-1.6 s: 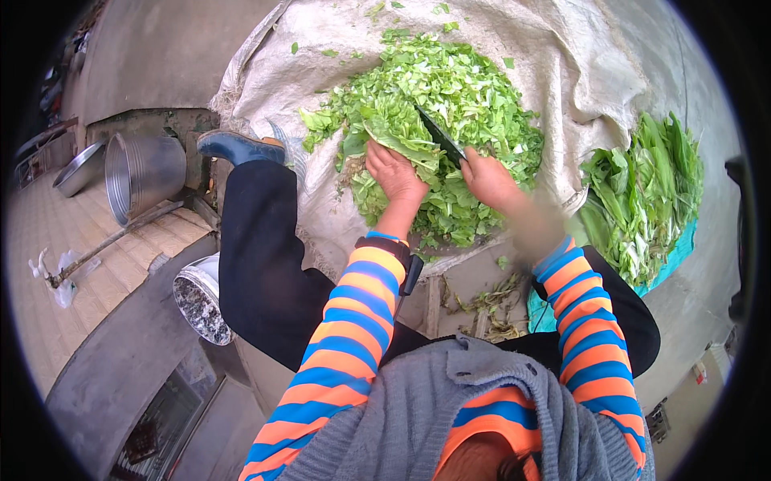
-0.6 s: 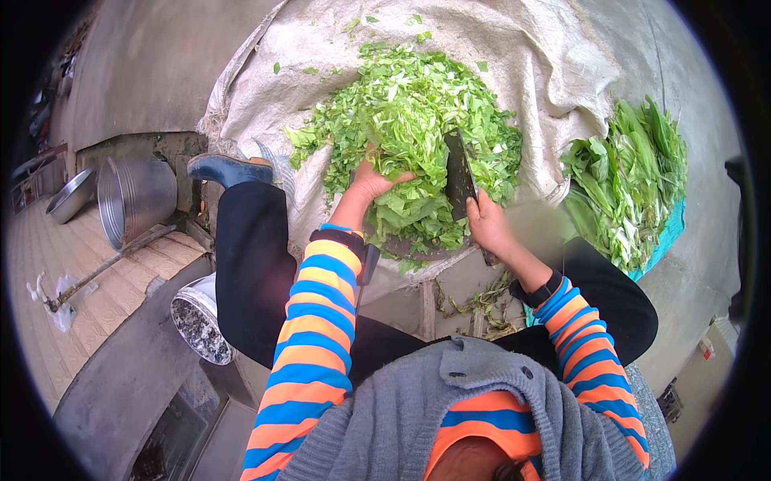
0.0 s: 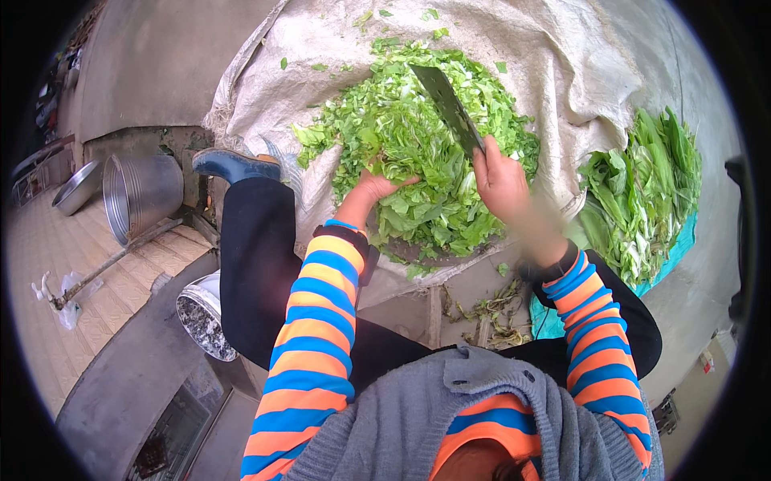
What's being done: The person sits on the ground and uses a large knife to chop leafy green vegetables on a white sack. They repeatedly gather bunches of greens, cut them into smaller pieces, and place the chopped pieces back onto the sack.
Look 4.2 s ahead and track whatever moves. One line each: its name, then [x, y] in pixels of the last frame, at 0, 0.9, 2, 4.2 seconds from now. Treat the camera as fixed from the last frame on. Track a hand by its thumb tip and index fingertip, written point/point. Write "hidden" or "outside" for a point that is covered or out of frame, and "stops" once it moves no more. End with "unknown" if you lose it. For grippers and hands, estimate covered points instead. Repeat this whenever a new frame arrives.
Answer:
large dark cleaver: [453, 113] [438, 125] [525, 141] [447, 125]
left hand: [420, 182]/[409, 156] [406, 160]/[406, 143] [496, 206]/[446, 159] [395, 172]/[389, 163]
right hand: [473, 156]/[481, 153] [461, 156]/[470, 152] [532, 175]/[534, 177] [476, 155]/[483, 152]

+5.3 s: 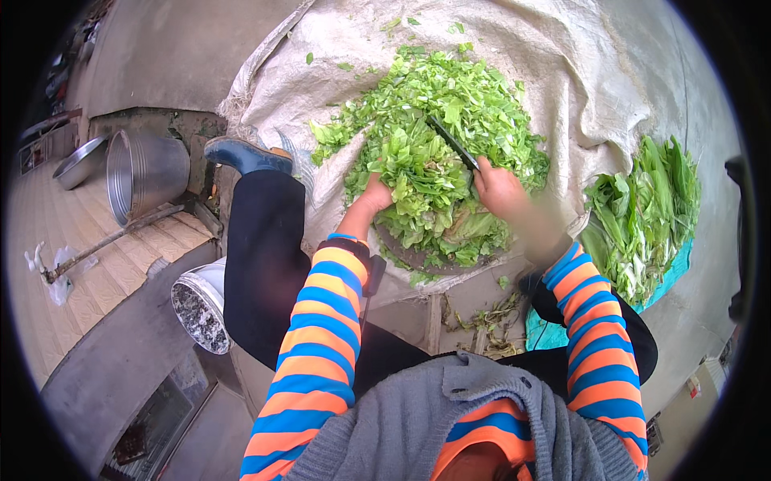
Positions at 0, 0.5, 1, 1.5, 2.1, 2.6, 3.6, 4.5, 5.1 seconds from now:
large dark cleaver: [455, 144] [459, 142] [526, 163] [524, 158] [478, 157] [477, 147] [450, 148] [442, 156] [492, 129]
left hand: [409, 183]/[398, 158] [396, 180]/[371, 156] [477, 221]/[431, 181] [430, 173]/[377, 153] [411, 188]/[408, 179] [429, 174]/[408, 159] [424, 186]/[398, 167] [423, 203]/[394, 175] [415, 175]/[386, 158]
right hand: [476, 174]/[484, 170] [485, 175]/[490, 172] [534, 198]/[534, 198] [531, 192]/[532, 194] [485, 177]/[491, 173] [487, 176]/[494, 172] [475, 172]/[482, 168] [468, 188]/[473, 182] [504, 158]/[509, 157]

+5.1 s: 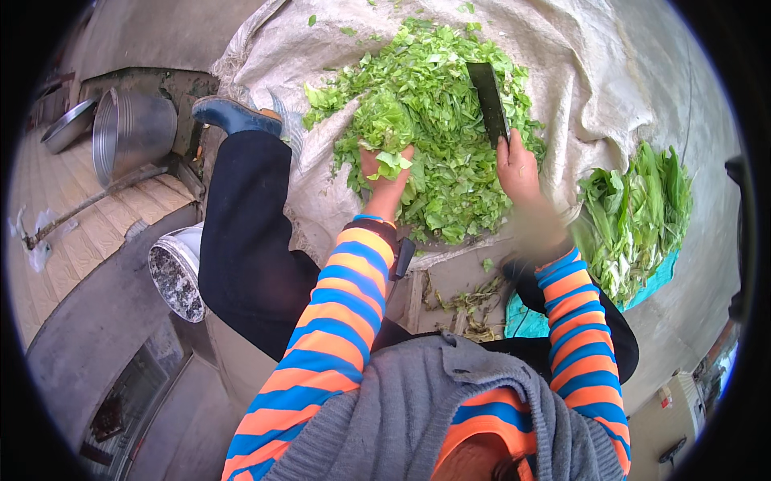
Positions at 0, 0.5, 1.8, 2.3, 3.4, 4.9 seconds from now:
large dark cleaver: [492, 108] [489, 106] [465, 108] [455, 129] [496, 111] [467, 121]
left hand: [407, 147]/[379, 128] [454, 149]/[448, 150] [438, 159]/[426, 161] [424, 156]/[380, 129] [418, 147]/[377, 130] [438, 154]/[397, 116]
right hand: [501, 139]/[507, 139] [501, 142]/[508, 142] [480, 155]/[487, 152] [473, 160]/[480, 155] [500, 147]/[507, 147] [485, 155]/[491, 150]

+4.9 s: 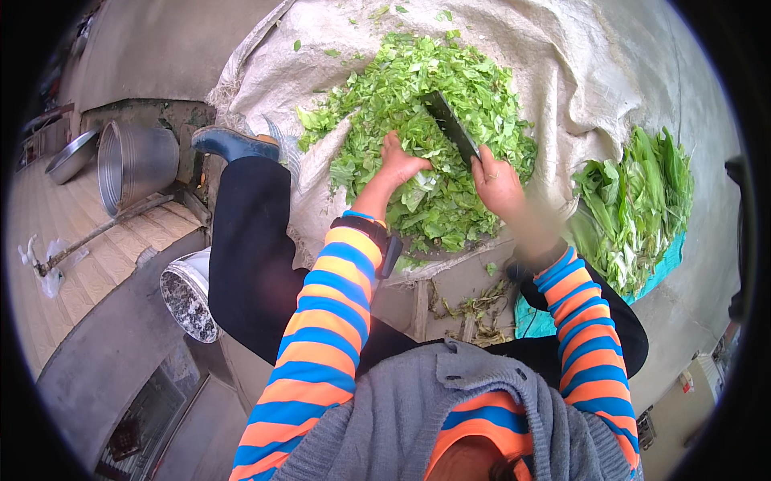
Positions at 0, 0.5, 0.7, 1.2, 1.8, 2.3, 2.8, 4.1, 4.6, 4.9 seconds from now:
large dark cleaver: [454, 129] [442, 137] [455, 110] [436, 141] [493, 104] [460, 125] [446, 127] [437, 132] [447, 141] [436, 139]
left hand: [431, 164]/[389, 131] [415, 180]/[396, 153] [410, 177]/[399, 154] [408, 173]/[388, 149] [443, 167]/[393, 148] [421, 159]/[405, 144] [419, 143]/[398, 133] [410, 153]/[391, 141] [412, 158]/[390, 140] [413, 164]/[395, 146]
right hand: [475, 160]/[481, 155] [463, 168]/[469, 164] [473, 165]/[480, 161] [454, 169]/[462, 166] [505, 138]/[511, 138] [470, 163]/[476, 153] [467, 156]/[475, 152] [457, 160]/[464, 157] [467, 171]/[473, 166] [456, 165]/[463, 161]

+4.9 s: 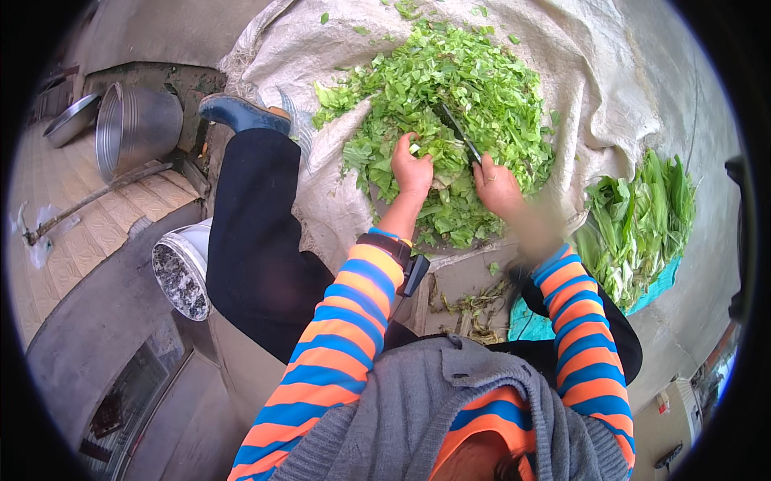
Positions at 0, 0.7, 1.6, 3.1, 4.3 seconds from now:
large dark cleaver: [459, 132] [516, 137] [515, 123] [492, 102] [467, 131]
left hand: [429, 155]/[414, 134] [476, 182]/[443, 155] [467, 136]/[439, 100] [457, 136]/[462, 121] [447, 159]/[445, 146]
right hand: [476, 161]/[484, 159] [526, 180]/[531, 175] [522, 159]/[526, 158] [504, 148]/[510, 146] [491, 169]/[497, 164]

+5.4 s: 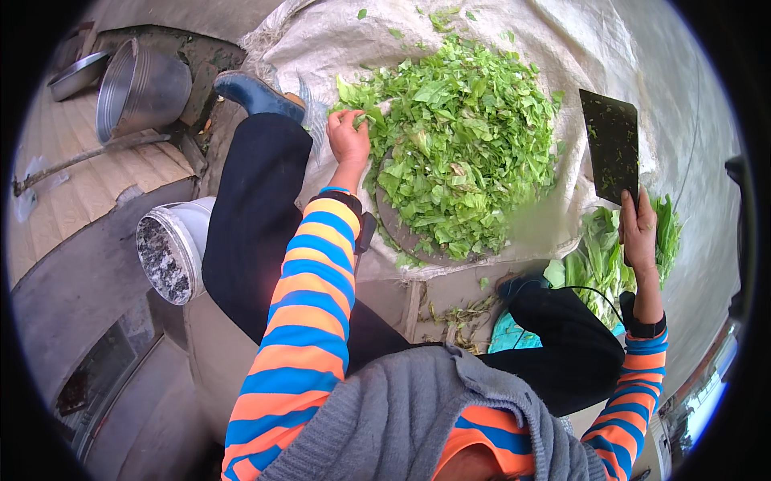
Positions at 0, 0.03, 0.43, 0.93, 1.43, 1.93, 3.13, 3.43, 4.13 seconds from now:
large dark cleaver: [613, 152] [622, 154] [690, 237] [656, 253] [646, 248] [639, 267] [624, 234] [597, 218] [502, 191]
heap of chopped leafy greens: [461, 147] [462, 145] [460, 146] [464, 148] [466, 148] [471, 146] [466, 146] [465, 146] [479, 145]
left hand: [366, 125]/[357, 114] [362, 119]/[354, 108] [371, 99]/[364, 90] [437, 209]/[427, 192] [440, 187]/[459, 181] [498, 173]/[506, 172] [426, 120]/[415, 75] [449, 142]/[436, 108] [476, 149]/[490, 118]
right hand: [620, 195]/[617, 192] [631, 198]/[627, 194] [690, 292]/[684, 292] [652, 318]/[644, 309] [643, 301]/[637, 299] [638, 312]/[630, 319] [626, 269]/[619, 273] [599, 243]/[595, 245] [489, 205]/[485, 204]

